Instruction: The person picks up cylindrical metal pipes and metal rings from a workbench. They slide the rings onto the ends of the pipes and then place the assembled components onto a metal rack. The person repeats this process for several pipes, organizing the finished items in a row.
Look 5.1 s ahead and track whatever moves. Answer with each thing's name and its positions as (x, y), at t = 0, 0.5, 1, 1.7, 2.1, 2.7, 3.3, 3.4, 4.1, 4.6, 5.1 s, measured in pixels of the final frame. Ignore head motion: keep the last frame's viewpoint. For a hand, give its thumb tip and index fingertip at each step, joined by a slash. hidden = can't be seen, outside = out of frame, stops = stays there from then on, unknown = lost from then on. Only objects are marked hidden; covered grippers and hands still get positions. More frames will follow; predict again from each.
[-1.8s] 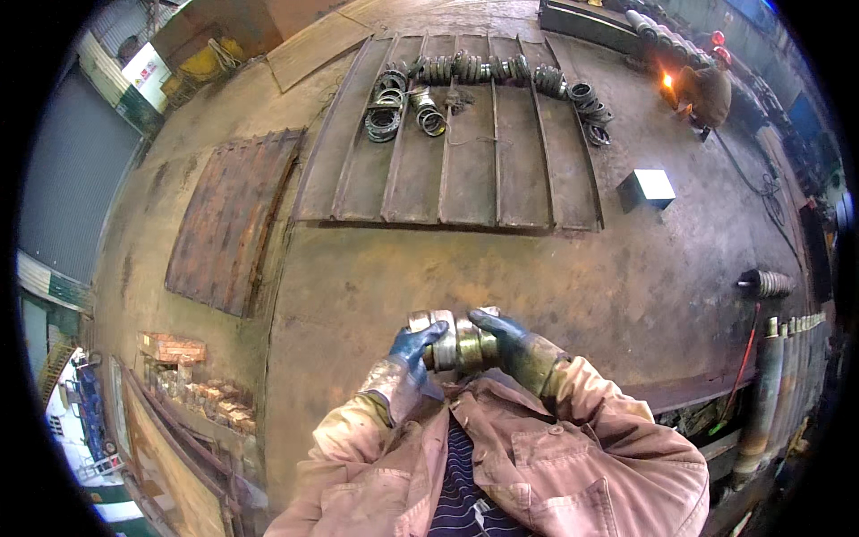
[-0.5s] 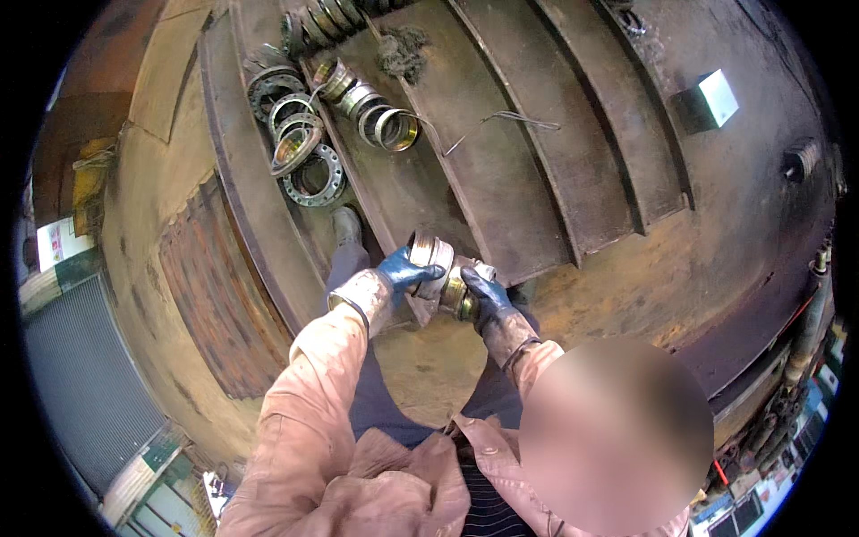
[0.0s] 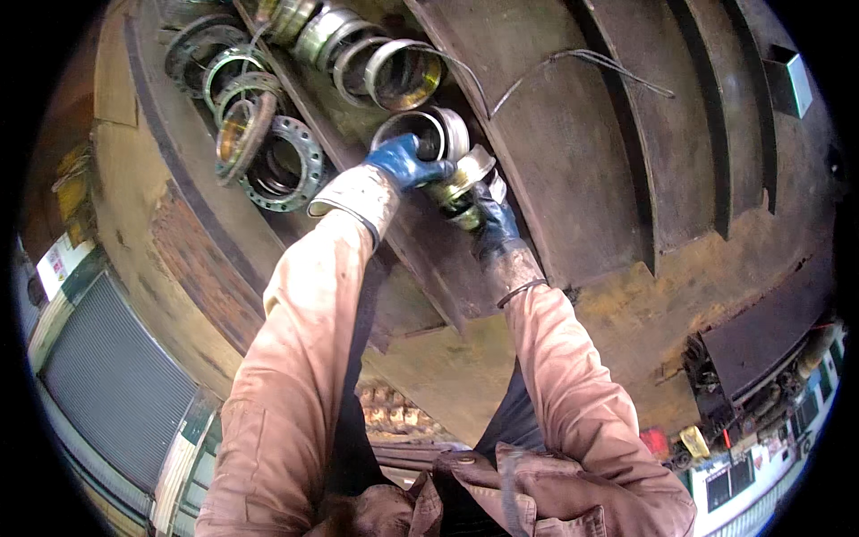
stack of shiny metal rings: (443, 164) (458, 164) (452, 163) (445, 163) (467, 197) (452, 165) (452, 165) (448, 168) (456, 182) (444, 182) (401, 93)
bent metal wire: (537, 67) (537, 67) (533, 67) (444, 20) (335, 126) (360, 132) (418, 165) (412, 166) (420, 163) (405, 154) (520, 194)
left hand: (445, 173)/(427, 156) (453, 141)/(442, 137) (464, 146)/(432, 135) (453, 160)/(437, 152) (451, 173)/(438, 165) (369, 151)/(358, 159) (397, 148)/(380, 152) (399, 148)/(384, 152) (427, 158)/(413, 159) (429, 156)/(414, 160) (370, 239)/(385, 250)
right hand: (476, 187)/(478, 177) (506, 214)/(504, 212) (614, 92)/(623, 59) (453, 117)/(431, 110) (345, 166)/(348, 150) (404, 172)/(399, 164) (451, 125)/(473, 111) (444, 127)/(468, 116) (496, 235)/(510, 210) (489, 220)/(507, 206) (530, 222)/(533, 230)

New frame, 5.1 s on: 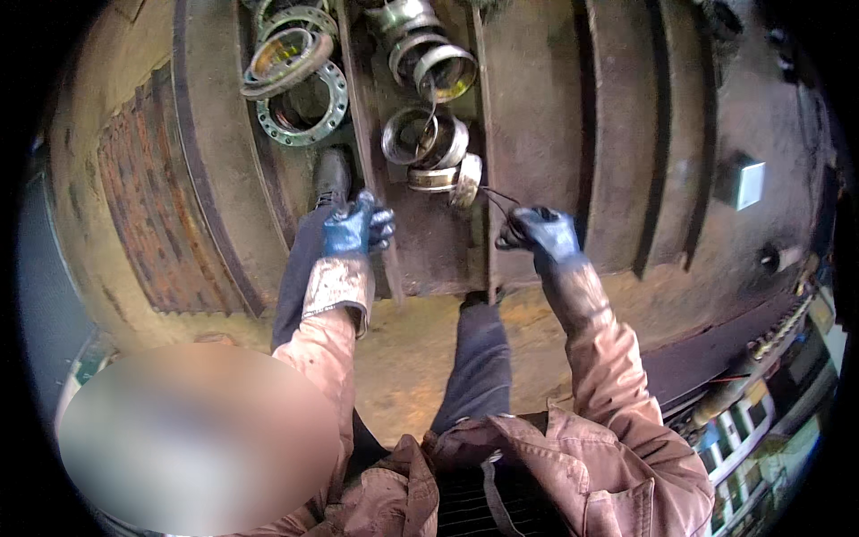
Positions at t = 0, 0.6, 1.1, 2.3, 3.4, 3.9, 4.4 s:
bent metal wire: (491, 195) outside (593, 28) hidden hidden hidden hidden
left hand: (370, 191)/(377, 205) (314, 263)/(343, 268) (364, 274)/(388, 279) (674, 508)/(691, 470) (655, 467)/(651, 460) (650, 352)/(650, 341) (666, 382)/(670, 370)

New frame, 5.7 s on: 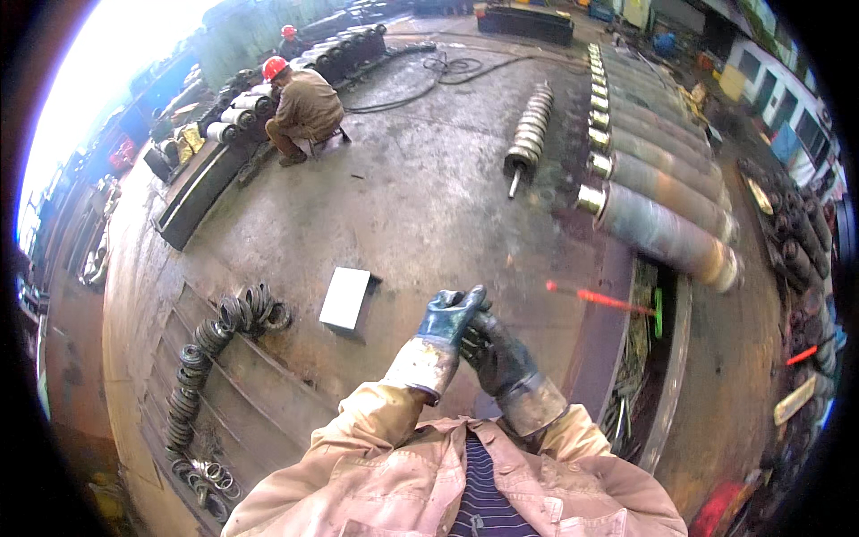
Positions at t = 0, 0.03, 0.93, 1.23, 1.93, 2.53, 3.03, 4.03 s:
left hand: (480, 289)/(484, 301) (474, 279)/(479, 292) (499, 133)/(508, 149) (581, 145)/(590, 172) (622, 151)/(626, 171) (651, 164)/(655, 179) (650, 209)/(649, 202) (640, 144)/(636, 138)
right hand: (486, 316)/(468, 309) (482, 308)/(464, 300) (521, 135)/(508, 137) (612, 163)/(619, 163) (622, 189)/(625, 189) (646, 186)/(647, 191) (653, 209)/(671, 208) (639, 159)/(652, 153)

